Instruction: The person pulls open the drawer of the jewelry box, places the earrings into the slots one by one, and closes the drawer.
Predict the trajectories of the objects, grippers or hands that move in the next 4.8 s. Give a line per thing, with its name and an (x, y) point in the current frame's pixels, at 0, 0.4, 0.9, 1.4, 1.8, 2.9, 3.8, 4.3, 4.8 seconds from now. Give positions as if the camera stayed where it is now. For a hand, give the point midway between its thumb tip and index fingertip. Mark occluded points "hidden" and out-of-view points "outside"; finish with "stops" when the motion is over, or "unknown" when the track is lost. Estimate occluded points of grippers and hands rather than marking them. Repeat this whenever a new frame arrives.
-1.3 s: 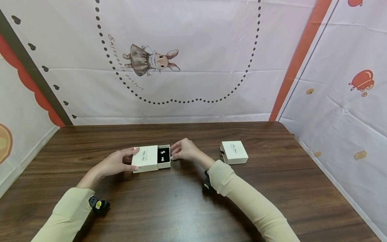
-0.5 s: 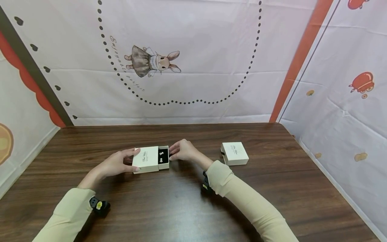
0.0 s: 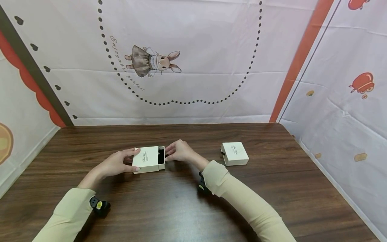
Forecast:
right hand: (162, 156) (158, 157) (156, 158) (168, 148) (189, 137) (229, 132) (239, 144) (238, 148) (238, 150)

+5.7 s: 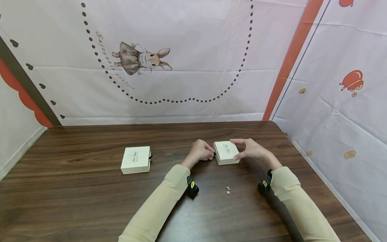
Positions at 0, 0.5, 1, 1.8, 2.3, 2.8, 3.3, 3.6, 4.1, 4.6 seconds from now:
left hand: (211, 155) (208, 156) (202, 157) (194, 157) (197, 153) (213, 165) (223, 178) (225, 184) (227, 192) (228, 193)

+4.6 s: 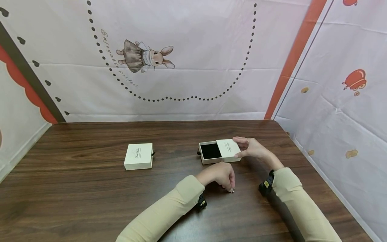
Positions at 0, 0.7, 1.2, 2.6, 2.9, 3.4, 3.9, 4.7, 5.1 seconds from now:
small white stud earring: (232, 191) (232, 191) (232, 186) (225, 165) (223, 164) (218, 153) (212, 145) (209, 145) (208, 147)
left hand: (230, 191) (230, 191) (229, 186) (224, 166) (221, 164) (217, 154) (211, 146) (207, 145) (206, 147)

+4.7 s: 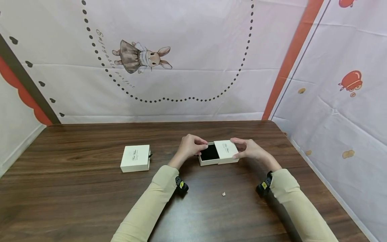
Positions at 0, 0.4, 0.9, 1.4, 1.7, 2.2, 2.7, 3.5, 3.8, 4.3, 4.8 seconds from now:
left hand: (205, 146) (203, 148) (203, 150) (203, 150) (203, 151) (204, 152) (203, 151) (205, 153) (209, 157) (215, 166) (220, 175)

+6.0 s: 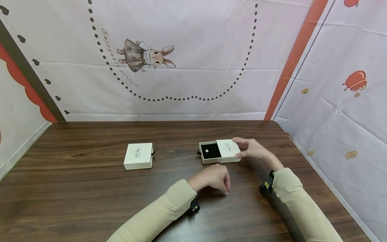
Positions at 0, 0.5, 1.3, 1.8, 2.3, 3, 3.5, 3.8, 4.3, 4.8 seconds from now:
small white stud earring: (227, 192) (226, 191) (224, 168) (224, 165) (217, 163) (213, 154) (212, 152) stops
left hand: (225, 194) (225, 191) (222, 169) (222, 167) (216, 162) (211, 154) (210, 152) (208, 149) stops

